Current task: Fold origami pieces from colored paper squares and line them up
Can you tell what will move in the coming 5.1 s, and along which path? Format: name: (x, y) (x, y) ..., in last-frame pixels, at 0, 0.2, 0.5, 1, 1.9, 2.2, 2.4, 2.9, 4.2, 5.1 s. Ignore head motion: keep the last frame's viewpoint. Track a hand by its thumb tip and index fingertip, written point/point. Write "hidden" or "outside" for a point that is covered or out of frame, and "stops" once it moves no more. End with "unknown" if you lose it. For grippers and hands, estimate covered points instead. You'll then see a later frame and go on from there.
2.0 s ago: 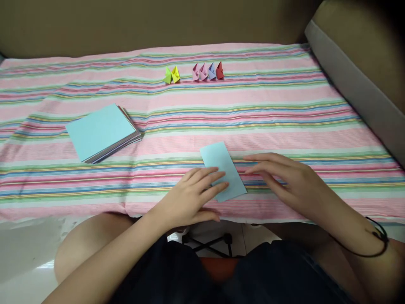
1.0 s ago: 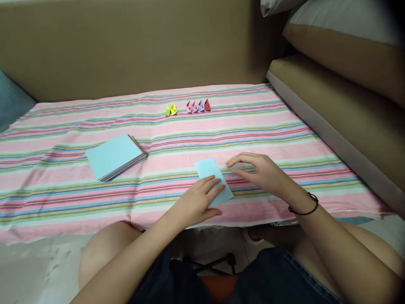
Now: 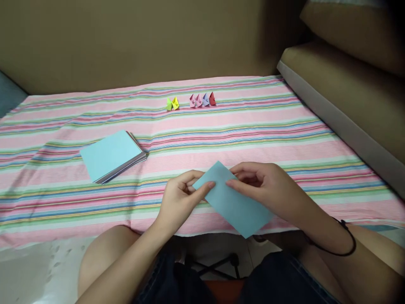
light blue paper sheet: (233, 198) (224, 189) (220, 187) (220, 186) (223, 186) (222, 187) (222, 187) (223, 187) stops
left hand: (216, 183)/(212, 182) (209, 175)/(205, 175) (204, 175)/(201, 166) (212, 186)/(218, 172) (215, 187)/(218, 172) (216, 191)/(216, 170) (220, 199)/(216, 170) (216, 191)/(216, 172) (226, 207)/(231, 197) (222, 202)/(224, 176)
right hand: (228, 183)/(224, 182) (229, 183)/(229, 187) (229, 181)/(228, 184) (233, 179)/(233, 183) (229, 179)/(218, 175) (222, 176)/(211, 169) (222, 176)/(211, 168) (226, 172)/(212, 166) (247, 172)/(234, 175) (235, 190)/(229, 173)

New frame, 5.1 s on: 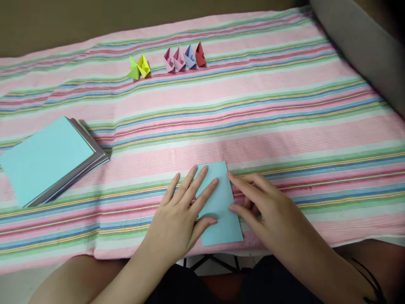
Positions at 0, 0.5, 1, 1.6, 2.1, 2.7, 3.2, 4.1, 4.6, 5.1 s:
right hand: (235, 201)/(225, 175) (235, 201)/(224, 177) (231, 190)/(236, 200) (229, 188)/(235, 203) stops

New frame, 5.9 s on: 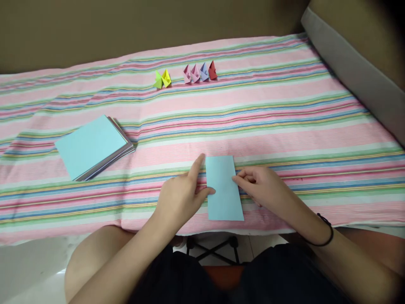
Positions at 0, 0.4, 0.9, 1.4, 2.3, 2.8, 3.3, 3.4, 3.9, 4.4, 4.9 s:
light blue paper sheet: (223, 187) (224, 187) (224, 187) (224, 188) (224, 186) (224, 187) (232, 197) (233, 200) (234, 194) (247, 187) (226, 187)
left hand: (210, 186)/(203, 156) (215, 184)/(216, 164) (215, 185)/(216, 164) (212, 185)/(216, 164) (217, 214)/(216, 162) (239, 226)/(240, 203) (222, 189)/(222, 189) (221, 186)/(220, 187) (224, 190)/(220, 185) (227, 190)/(219, 181) (212, 177)/(211, 179)
right hand: (231, 176)/(237, 188) (235, 171)/(243, 185) (225, 177)/(214, 171) (226, 177)/(215, 170) (238, 204)/(222, 182) (239, 207)/(223, 179) (243, 195)/(239, 198) (241, 194)/(238, 198) (241, 187)/(239, 190) (246, 164)/(245, 166) (240, 168)/(243, 151)

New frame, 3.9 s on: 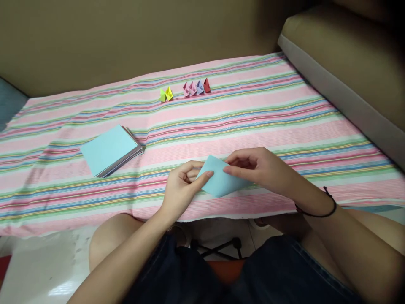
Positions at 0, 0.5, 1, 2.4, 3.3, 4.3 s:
light blue paper sheet: (221, 177) (231, 170) (217, 174) (215, 188) (233, 148) (214, 184)
left hand: (213, 173)/(211, 171) (216, 173)/(212, 169) (205, 165)/(205, 169) (211, 174)/(212, 177) (194, 166)/(182, 167) (202, 182)/(194, 175)
right hand: (226, 170)/(226, 174) (229, 153)/(229, 156) (227, 158)/(229, 145) (222, 167)/(221, 174) (248, 139)/(248, 144) (228, 178)/(228, 175)

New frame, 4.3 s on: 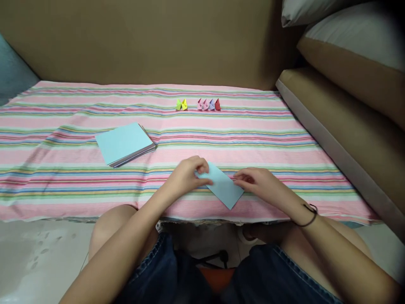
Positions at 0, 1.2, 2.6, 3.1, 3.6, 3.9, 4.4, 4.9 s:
light blue paper sheet: (221, 185) (225, 176) (220, 170) (222, 174) stops
left hand: (211, 182)/(205, 174) (221, 193)/(222, 175) (213, 167)/(209, 173) (221, 192)/(217, 180) (218, 185)/(220, 176) (219, 191)/(224, 179) (216, 189)/(222, 180) (214, 188)/(222, 178)
right hand: (234, 182)/(233, 180) (232, 170)/(236, 167) (234, 169)/(222, 164) (229, 179)/(227, 178) (224, 175)/(226, 173) (227, 173)/(224, 165) (226, 181)/(220, 176) (227, 179)/(220, 178)

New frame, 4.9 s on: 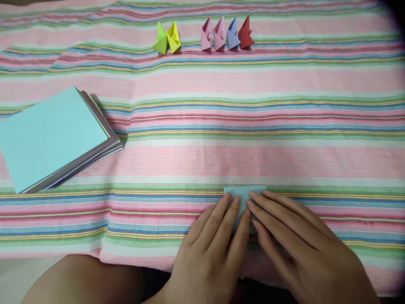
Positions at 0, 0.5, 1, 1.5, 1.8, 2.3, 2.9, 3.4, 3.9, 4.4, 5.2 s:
light blue paper sheet: (246, 209) (246, 209) (247, 208) (251, 211) (250, 208) (249, 228) (269, 255) (269, 254) (269, 255) (269, 256) (265, 249)
left hand: (238, 244)/(251, 213) (237, 243)/(251, 213) (241, 234)/(247, 209) (254, 234)/(249, 210) (250, 232)/(250, 210) (234, 216)/(232, 190) (243, 231)/(246, 218) (242, 232)/(245, 218) (242, 235)/(239, 219) (240, 235)/(237, 220) (234, 230)/(237, 223)
right hand: (268, 231)/(248, 215) (264, 231)/(246, 209) (262, 218)/(244, 203) (276, 199)/(262, 194) (264, 193)/(261, 182) (266, 217)/(270, 206) (285, 237)/(287, 208) (289, 240)/(284, 214) (286, 238)/(283, 211) (282, 233)/(282, 210) (282, 231)/(282, 211)

